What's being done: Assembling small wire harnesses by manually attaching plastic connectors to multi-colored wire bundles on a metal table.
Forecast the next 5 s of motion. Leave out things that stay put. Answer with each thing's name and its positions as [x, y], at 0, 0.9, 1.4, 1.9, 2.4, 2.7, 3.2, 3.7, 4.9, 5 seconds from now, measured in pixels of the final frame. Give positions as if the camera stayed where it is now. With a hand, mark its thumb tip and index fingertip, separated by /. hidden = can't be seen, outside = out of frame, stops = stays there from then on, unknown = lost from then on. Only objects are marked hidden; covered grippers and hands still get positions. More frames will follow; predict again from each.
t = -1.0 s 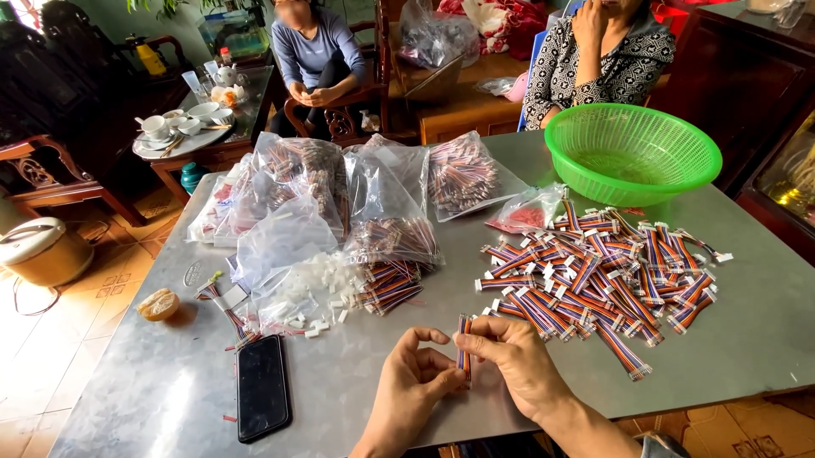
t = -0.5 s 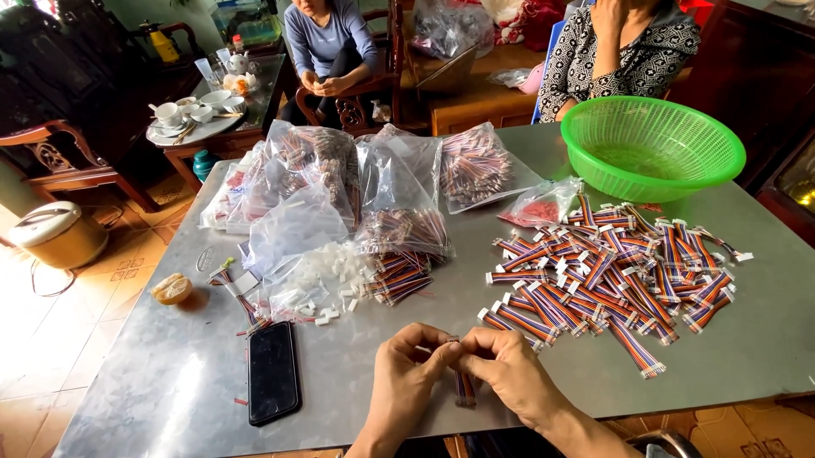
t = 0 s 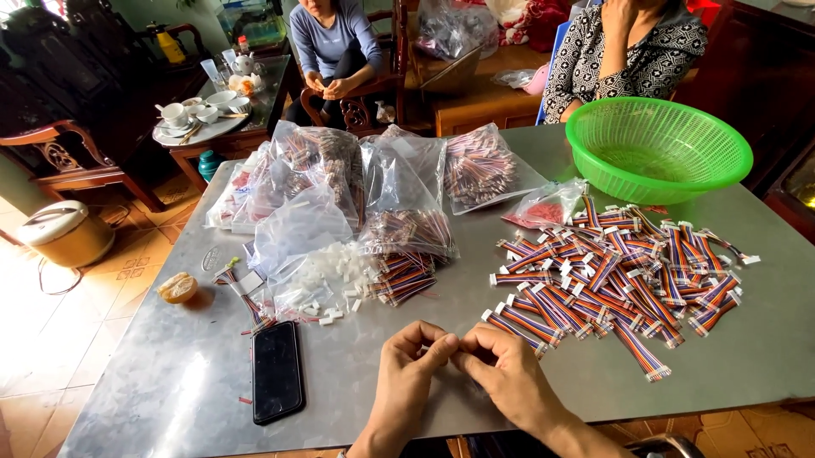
multi-colored wire bundle: [456, 356] [464, 348] [476, 334] [480, 341] [482, 341] [483, 343] [481, 347] [467, 342] [475, 345] [475, 344]
small white plastic connector: hidden [352, 313] [444, 325] [449, 330] [450, 333] [453, 336] [457, 339] [454, 337] [458, 341] [459, 342]
left hand: [456, 338]/[449, 351] [363, 308]/[358, 310] [440, 326]/[447, 319] [444, 328]/[450, 321] [445, 330]/[453, 323] [449, 332]/[458, 327] [449, 336]/[458, 329] [446, 341]/[456, 327] [451, 344]/[460, 332] [452, 345]/[462, 334]
right hand: [451, 350]/[465, 370] [455, 343]/[459, 357] [469, 335]/[466, 346] [465, 340]/[466, 351] [465, 339]/[466, 349] [467, 340]/[478, 360] [468, 345]/[477, 361] [470, 337]/[474, 347] [466, 342]/[476, 356] [466, 343]/[478, 358]

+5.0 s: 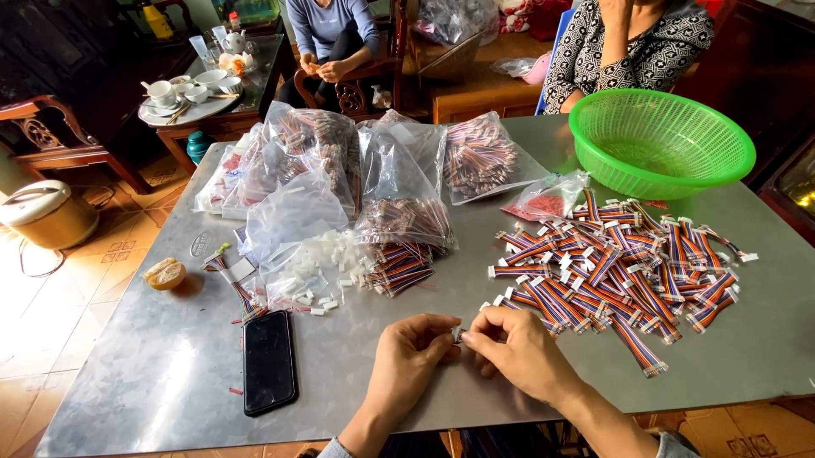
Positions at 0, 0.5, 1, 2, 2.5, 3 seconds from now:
multi-colored wire bundle: [474, 337] [476, 337] [475, 333] [468, 339] [486, 319] [499, 306]
small white plastic connector: [457, 335] [457, 335] [454, 328] [452, 329] [467, 308] [479, 293]
left hand: [450, 337]/[460, 326] [450, 338]/[460, 325] [445, 323]/[457, 315] [445, 320]/[442, 344] [441, 315]/[442, 303] [390, 277]/[394, 276]
right hand: [465, 336]/[477, 351] [468, 341]/[478, 352] [462, 334]/[467, 345] [451, 337]/[452, 350] [470, 319]/[472, 329] [480, 302]/[488, 316]

